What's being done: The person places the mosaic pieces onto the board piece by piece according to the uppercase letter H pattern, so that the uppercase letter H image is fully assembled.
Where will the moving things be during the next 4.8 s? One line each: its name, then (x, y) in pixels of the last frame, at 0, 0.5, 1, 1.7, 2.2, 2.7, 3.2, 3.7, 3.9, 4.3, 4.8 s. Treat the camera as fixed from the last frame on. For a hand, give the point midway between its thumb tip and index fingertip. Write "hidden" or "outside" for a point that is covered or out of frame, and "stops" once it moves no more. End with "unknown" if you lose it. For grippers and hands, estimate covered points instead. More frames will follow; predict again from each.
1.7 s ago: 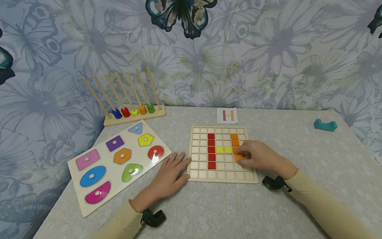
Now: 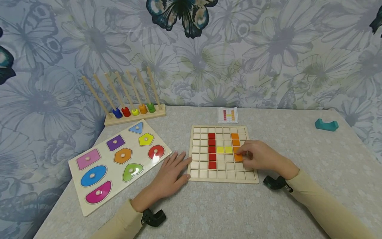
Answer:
orange square mosaic tile: hidden hidden hidden (262, 158) (262, 158) (261, 159) (262, 158) (260, 158) (258, 157) (251, 160) (244, 163)
right hand: (236, 157) (237, 157) (252, 155) (257, 159) (256, 160) (256, 160) (256, 159) (255, 159) (252, 159) (244, 161) (237, 164)

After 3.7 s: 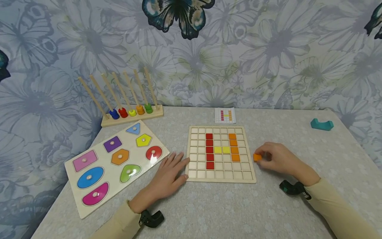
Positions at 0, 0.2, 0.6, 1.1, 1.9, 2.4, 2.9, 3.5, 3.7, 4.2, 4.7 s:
orange square mosaic tile: (257, 157) (255, 157) (248, 159) (241, 163) (238, 165) stops
right hand: (252, 158) (250, 158) (241, 161) (235, 164) (232, 167) (232, 167) (234, 168) (235, 168) (235, 168) (236, 167) (246, 164)

